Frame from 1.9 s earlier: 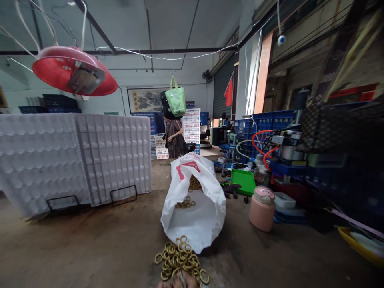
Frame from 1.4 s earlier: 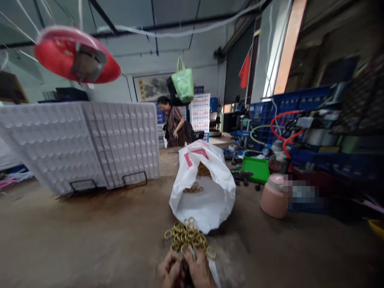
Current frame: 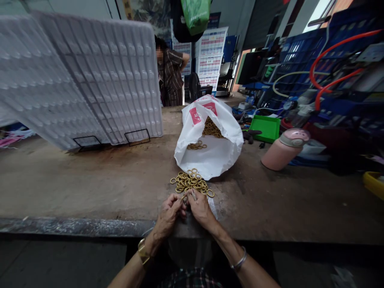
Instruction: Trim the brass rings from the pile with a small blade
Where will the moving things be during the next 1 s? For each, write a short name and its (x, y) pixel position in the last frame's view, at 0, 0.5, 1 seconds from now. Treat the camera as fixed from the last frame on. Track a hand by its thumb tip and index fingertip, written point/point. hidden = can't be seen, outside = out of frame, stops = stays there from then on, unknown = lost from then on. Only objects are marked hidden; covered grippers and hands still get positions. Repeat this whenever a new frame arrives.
small metal blade: (194, 195) (186, 202) (185, 201)
right hand: (188, 193)/(185, 197) (190, 206)/(185, 204) (190, 207)/(184, 203)

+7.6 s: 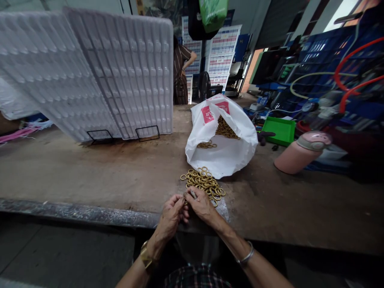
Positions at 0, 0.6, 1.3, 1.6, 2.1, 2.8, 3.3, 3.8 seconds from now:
small metal blade: (193, 194) (191, 199) (183, 195) (182, 178) (180, 176) (189, 192) (195, 193) (191, 200)
brass ring: (185, 201) (184, 198) (185, 203) (173, 204) (168, 209) hidden hidden hidden
brass ring: (183, 178) (183, 178) (183, 178) (183, 181) (182, 186) (180, 195) (186, 198) (184, 198)
left hand: (185, 198)/(185, 201) (182, 197)/(183, 200) (182, 201)/(182, 208) (171, 197)/(172, 200) (167, 195)/(168, 200) (181, 192)/(182, 198) (187, 196)/(187, 203) (183, 197)/(184, 204)
right hand: (186, 194)/(187, 199) (191, 201)/(186, 201) (189, 200)/(185, 199) (188, 181)/(184, 178) (186, 177)/(183, 175) (186, 193)/(183, 191) (187, 191)/(189, 199) (190, 201)/(186, 203)

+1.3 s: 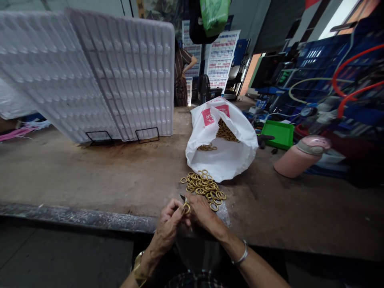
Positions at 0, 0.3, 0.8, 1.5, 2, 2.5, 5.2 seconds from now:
small metal blade: (183, 198) (182, 181) (181, 179) (190, 196) (196, 197) (191, 204) hidden
brass ring: (187, 208) (173, 209) (169, 213) hidden hidden hidden hidden
brass ring: (184, 180) (183, 183) (183, 190) (182, 199) (187, 203) (186, 203) hidden
left hand: (184, 205)/(184, 213) (172, 201)/(173, 205) (168, 199)/(168, 204) (182, 197)/(183, 202) (188, 201)/(188, 208) (184, 202)/(185, 208) unknown
right hand: (190, 204)/(186, 203) (189, 184)/(184, 181) (186, 180)/(184, 178) (187, 196)/(184, 195) (188, 195)/(190, 203) (191, 205)/(187, 207) unknown

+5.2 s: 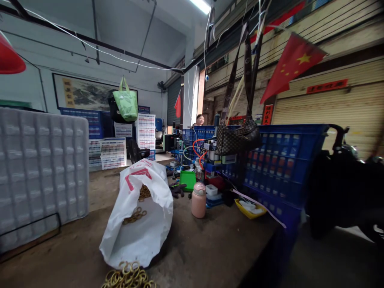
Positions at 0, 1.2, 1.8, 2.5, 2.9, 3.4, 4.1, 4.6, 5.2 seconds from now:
small metal blade: hidden outside outside outside outside outside (140, 259) outside outside

